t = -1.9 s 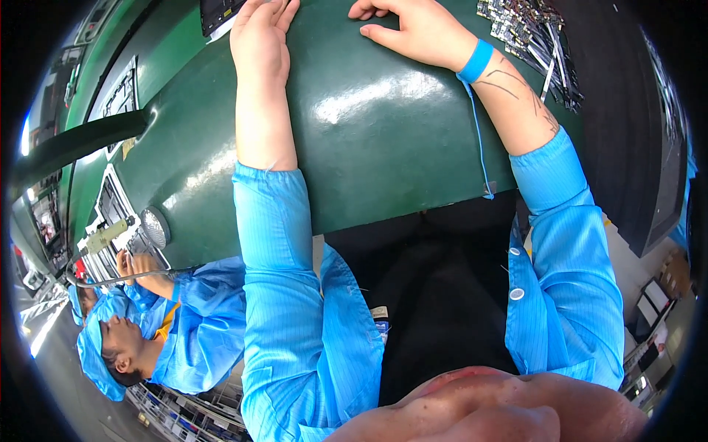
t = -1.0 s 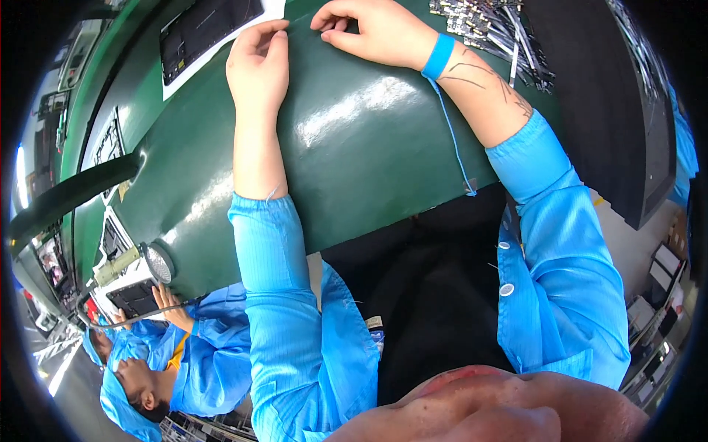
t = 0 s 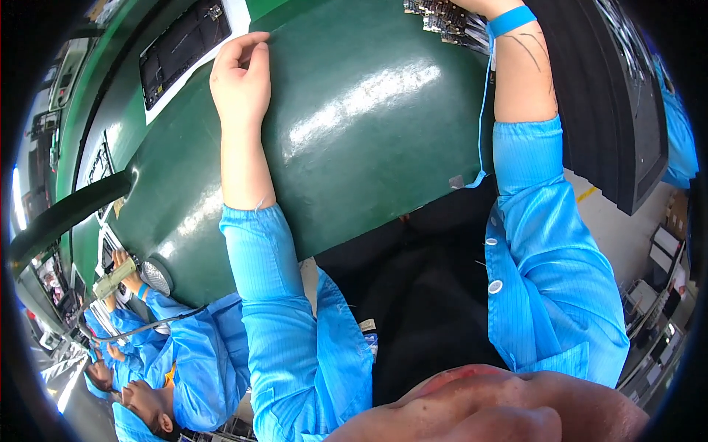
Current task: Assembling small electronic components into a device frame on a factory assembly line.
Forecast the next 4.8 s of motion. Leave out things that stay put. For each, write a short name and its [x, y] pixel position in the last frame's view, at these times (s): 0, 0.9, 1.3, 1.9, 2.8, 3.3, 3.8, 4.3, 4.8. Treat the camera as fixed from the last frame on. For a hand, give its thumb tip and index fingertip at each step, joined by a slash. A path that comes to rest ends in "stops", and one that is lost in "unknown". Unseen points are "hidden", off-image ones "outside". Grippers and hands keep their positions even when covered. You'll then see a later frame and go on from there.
small circuit board with ribbon cable: hidden [297, 46] [288, 46] [289, 46] [278, 49] [275, 48] [245, 55] [252, 47] [240, 47]
left hand: [263, 43]/[263, 35] [284, 44]/[288, 33] [280, 51]/[279, 36] [278, 55]/[274, 41] [266, 49]/[258, 42] [253, 43]/[248, 33] [231, 50]/[225, 40] [247, 49]/[236, 44] [241, 49]/[220, 46]
right hand: outside [312, 47]/[306, 40] [304, 47]/[294, 38] [300, 53]/[289, 38] [296, 51]/[291, 42] [306, 49]/[305, 47] [324, 8]/outside [316, 32]/[311, 19] [348, 4]/outside

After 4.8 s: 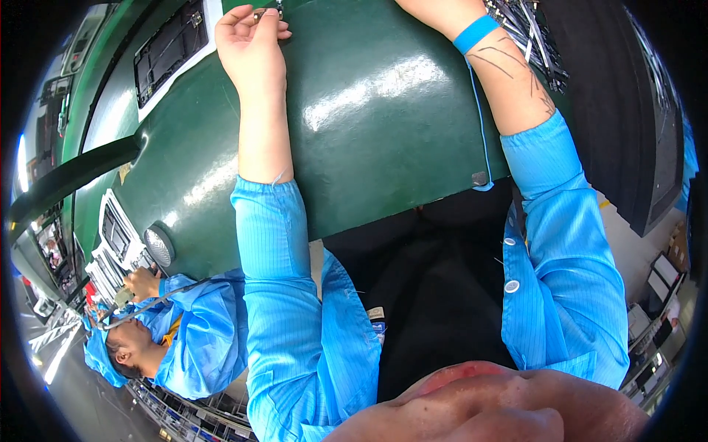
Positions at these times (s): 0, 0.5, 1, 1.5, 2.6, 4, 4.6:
small circuit board with ribbon cable: [272, 11] [276, 10] [278, 10] [279, 8] hidden [260, 14] [254, 19]
black tablet frame: hidden hidden hidden hidden hidden [280, 7] [329, 41]
white protective sheet: hidden hidden hidden hidden outside [337, 51] [350, 89]
left hand: [274, 12]/[251, 9] [274, 12]/[261, 6] [276, 12]/[266, 7] [277, 12]/[268, 6] unknown
right hand: outside outside outside outside [359, 19]/outside [371, 7]/outside [369, 19]/[394, 17]

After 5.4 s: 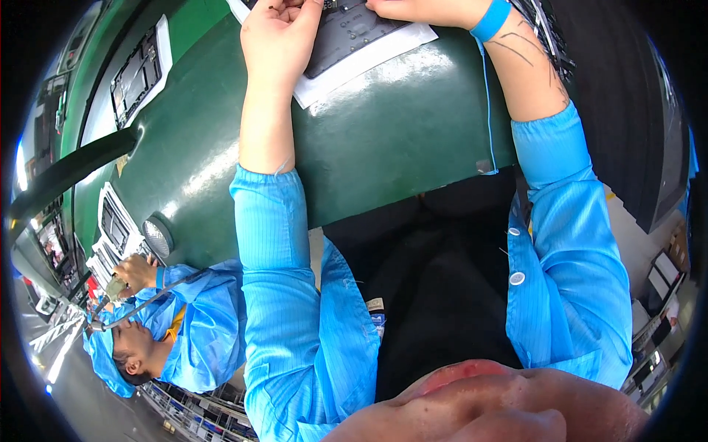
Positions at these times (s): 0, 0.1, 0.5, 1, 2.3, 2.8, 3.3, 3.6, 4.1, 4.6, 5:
small circuit board with ribbon cable: [330, 4] [336, 4] [348, 4] [342, 2] outside outside outside outside [351, 1] [359, 9] [364, 5]
left hand: outside outside [334, 1]/outside outside outside outside outside outside outside [351, 7]/outside [352, 8]/[346, 4]
right hand: [377, 6]/[382, 1] [379, 4]/outside [392, 1]/outside [380, 2]/outside outside outside outside outside outside [374, 3]/[371, 1] [378, 2]/outside

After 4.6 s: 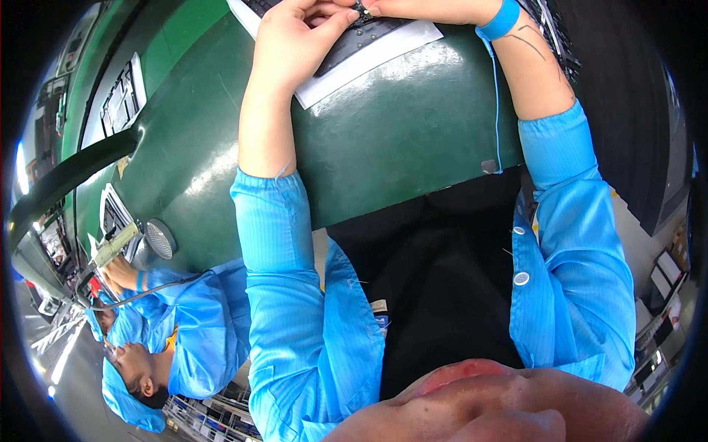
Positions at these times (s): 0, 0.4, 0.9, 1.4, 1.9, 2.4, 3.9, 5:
small circuit board with ribbon cable: [362, 12] [368, 8] [368, 9] outside outside hidden [370, 24] hidden
black tablet frame: [353, 35] [353, 35] [353, 35] [353, 35] [353, 35] [353, 35] [340, 20] outside
white protective sheet: [363, 62] [363, 62] [363, 62] [363, 62] [363, 62] [363, 62] [348, 57] outside
left hand: [353, 11]/[352, 1] [355, 11]/[348, 7] [350, 9]/[344, 8] outside outside [358, 4]/[354, 7] outside [202, 22]/[194, 18]
right hand: [379, 6]/[376, 3] [383, 5]/[378, 2] [379, 5]/[374, 2] outside outside [378, 0]/outside [379, 17]/[387, 3] outside

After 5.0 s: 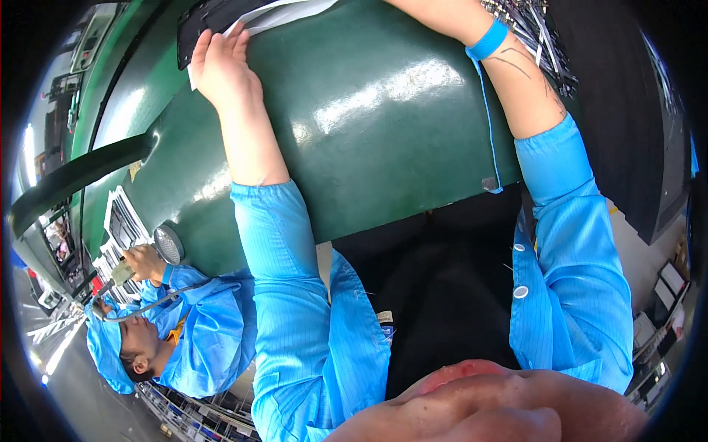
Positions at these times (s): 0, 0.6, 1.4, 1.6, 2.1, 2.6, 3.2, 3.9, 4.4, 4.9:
black tablet frame: [216, 19] outside stops
white protective sheet: [273, 15] outside stops
small circuit board with ribbon cable: hidden hidden hidden hidden hidden outside [329, 12] [356, 27] [348, 19] [320, 31]
left hand: [219, 39]/[211, 34] [283, 16]/[271, 4] [340, 21]/[341, 16] [341, 21]/[342, 16] [343, 20]/[344, 15] [345, 21]/[342, 9] [312, 14]/[313, 4] [315, 13]/outside [296, 12]/outside [255, 24]/outside
right hand: outside [375, 11]/[379, 8] outside outside outside outside outside outside [390, 2]/outside [381, 38]/[363, 8]

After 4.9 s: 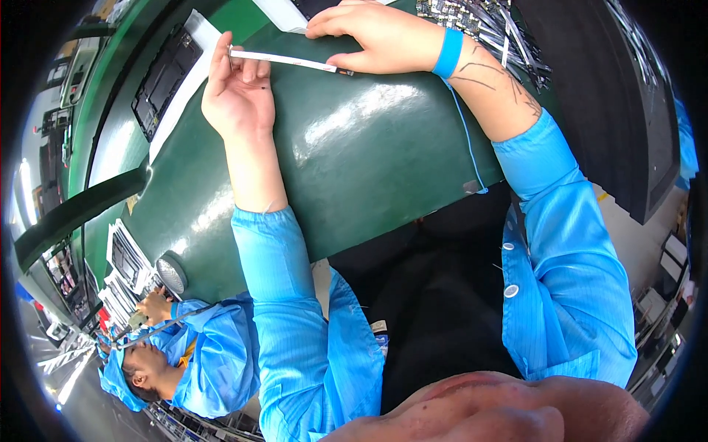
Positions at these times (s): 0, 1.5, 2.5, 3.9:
small circuit board with ribbon cable: [281, 60] [321, 55] [317, 76] [281, 42]
black tablet frame: [314, 7] [305, 46] [308, 51] [324, 52]
white protective sheet: [283, 14] [321, 76] [328, 72] [329, 72]
left hand: [221, 61]/[230, 35] [238, 55]/[249, 22] [257, 51]/[269, 31] [251, 56]/[255, 36]
right hand: [334, 58]/[315, 32] [349, 18]/[343, 5] [347, 33]/[347, 25] [341, 14]/[341, 11]

